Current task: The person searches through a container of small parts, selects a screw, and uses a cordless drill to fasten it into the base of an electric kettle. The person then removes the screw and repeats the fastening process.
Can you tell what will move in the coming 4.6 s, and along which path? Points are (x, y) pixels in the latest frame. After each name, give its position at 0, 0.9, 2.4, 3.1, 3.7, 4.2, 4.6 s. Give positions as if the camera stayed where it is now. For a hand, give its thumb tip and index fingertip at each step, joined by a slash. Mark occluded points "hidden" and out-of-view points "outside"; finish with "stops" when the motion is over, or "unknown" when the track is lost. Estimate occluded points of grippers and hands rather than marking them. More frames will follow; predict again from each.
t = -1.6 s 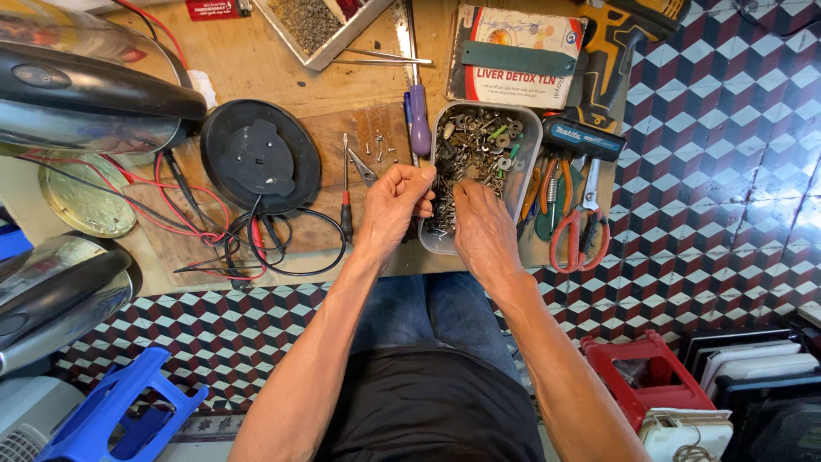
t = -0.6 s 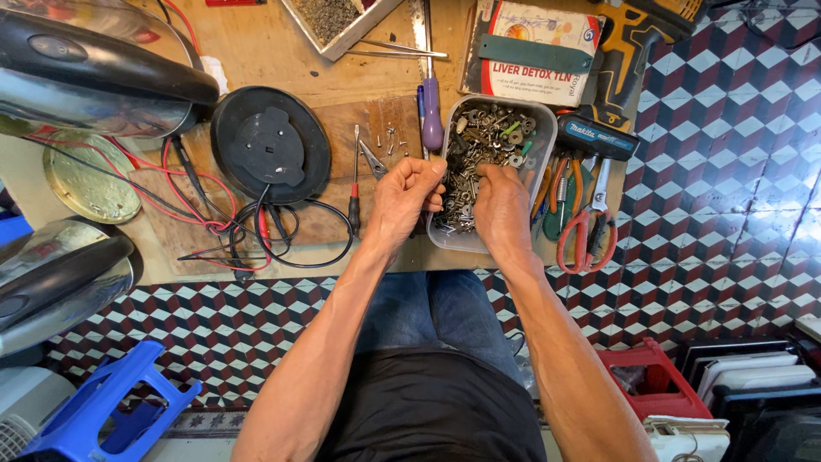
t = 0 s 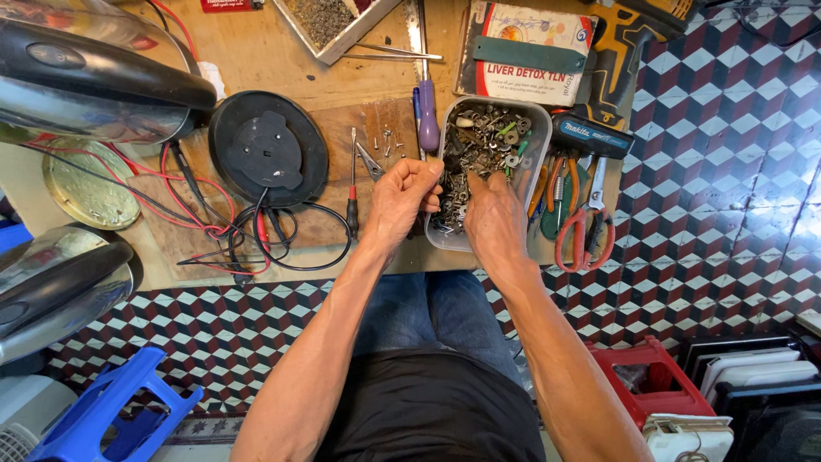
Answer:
right hand: (477, 195)/(470, 173) (490, 182)/(501, 153) (484, 186)/(489, 172) (482, 189)/(480, 167) (482, 191)/(480, 167) (476, 197)/(472, 183) (483, 184)/(498, 159)

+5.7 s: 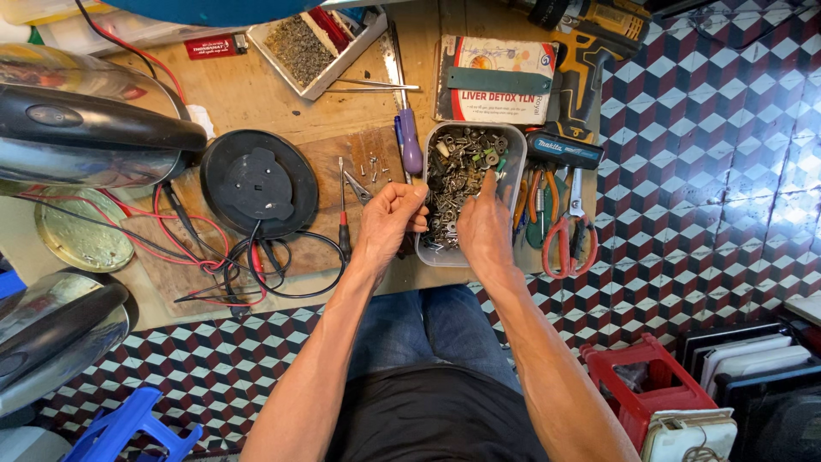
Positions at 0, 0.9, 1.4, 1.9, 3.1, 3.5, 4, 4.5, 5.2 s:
right hand: (471, 197)/(492, 169) (475, 185)/(481, 172) (473, 181)/(479, 176) (478, 184)/(488, 160) (464, 211)/(465, 193) (461, 191)/(457, 162) (455, 173)/(463, 140) (452, 212)/(455, 197) (469, 205)/(468, 200)

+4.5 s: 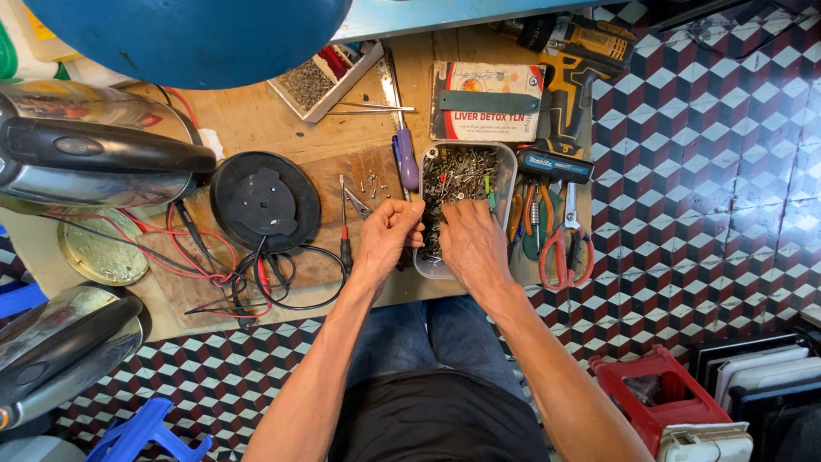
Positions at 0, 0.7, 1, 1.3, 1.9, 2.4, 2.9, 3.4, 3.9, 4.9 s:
small metal screw: hidden hidden (445, 222) (470, 216) (505, 168) (480, 146) (484, 142) (490, 141) stops
left hand: (417, 207)/(418, 215) (416, 208)/(416, 213) (433, 227)/(435, 220) (461, 225)/(466, 213) (465, 202)/(459, 189) (473, 209)/(451, 184) (468, 212)/(455, 195) (477, 201)/(446, 173) (480, 199)/(459, 182) (474, 186)/(436, 163)
right hand: (443, 228)/(446, 212) (459, 221)/(458, 216) (455, 227)/(440, 228) (477, 223)/(466, 222) (516, 163)/(515, 169) (482, 143)/(493, 141) (488, 139)/(496, 137) (496, 137)/(503, 135) stops

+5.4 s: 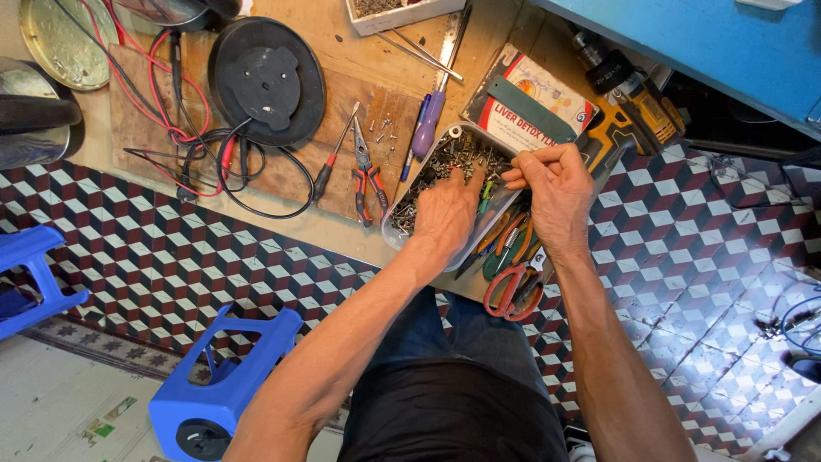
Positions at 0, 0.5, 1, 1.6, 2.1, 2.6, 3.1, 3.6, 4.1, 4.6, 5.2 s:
small metal screw: (513, 157) (512, 157) (517, 155) (518, 155) (518, 154) (518, 157) (483, 178) (460, 198) (480, 217) stops
left hand: (488, 208)/(478, 165) (492, 212)/(487, 175) (491, 212)/(465, 197) (474, 185)/(476, 178) (469, 185)/(470, 181) (476, 188)/(471, 186) (470, 193)/(465, 187) (454, 203)/(453, 192) (462, 195)/(488, 149) (450, 204)/(477, 160) (463, 180)/(471, 156)
right hand: (526, 154)/(530, 155) (525, 153)/(529, 156) (531, 150)/(533, 152) (533, 150)/(535, 152) (532, 149)/(534, 153) (534, 151)/(533, 154) (503, 171)/(501, 173) (482, 201)/(479, 202) (490, 220)/(488, 225) stops

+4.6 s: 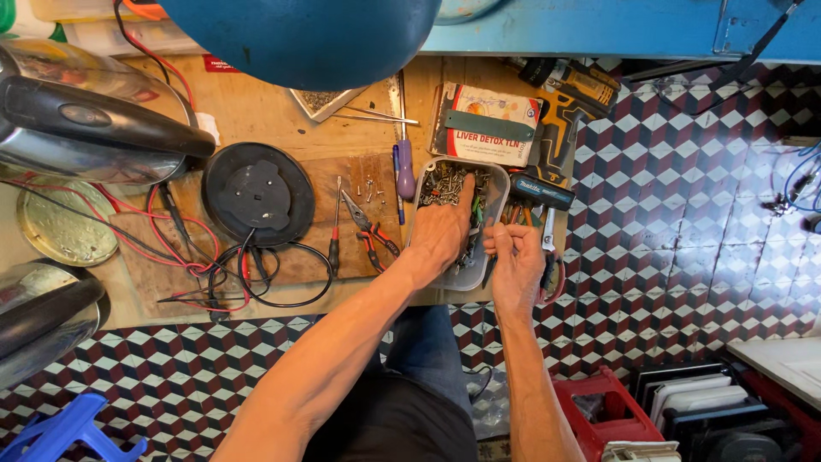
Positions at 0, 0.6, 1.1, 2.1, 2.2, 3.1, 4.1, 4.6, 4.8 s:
left hand: (455, 227)/(460, 180) (457, 204)/(454, 181) (471, 179)/(451, 179) (472, 207)/(476, 182) (467, 211)/(482, 175) (452, 241)/(456, 228) (434, 239)/(442, 241) (424, 243)/(439, 239) (425, 244)/(438, 237)

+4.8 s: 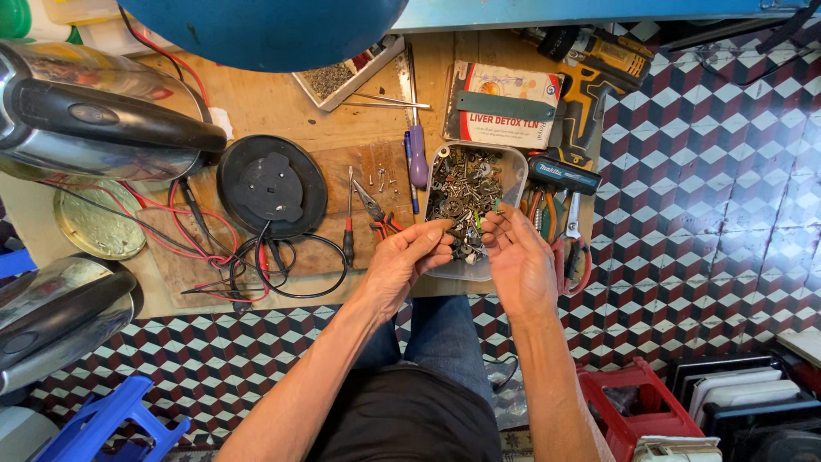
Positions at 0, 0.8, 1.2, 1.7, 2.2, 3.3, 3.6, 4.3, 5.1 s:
small metal screw: (496, 207) (483, 218) (470, 227) (442, 241) (429, 205) (418, 211) (413, 216) (369, 234) hidden
tiny metal nut: (452, 223) (423, 246) (392, 248) (387, 243) (385, 214) (383, 212) (379, 214) (372, 216) hidden
left hand: (434, 232)/(449, 224) (407, 253)/(424, 241) (372, 263)/(395, 239) (365, 252)/(387, 237) (361, 230)/(389, 208) (361, 218)/(388, 214) (356, 214)/(383, 217) (361, 217)/(366, 225) (255, 231)/(239, 219)
right hand: (520, 219)/(503, 208) (496, 219)/(491, 216) (484, 238)/(474, 229) (457, 259)/(451, 241) (444, 225)/(435, 201) (432, 221)/(425, 212) (428, 224)/(421, 216) (369, 246)/(376, 229) (354, 180)/(364, 174)

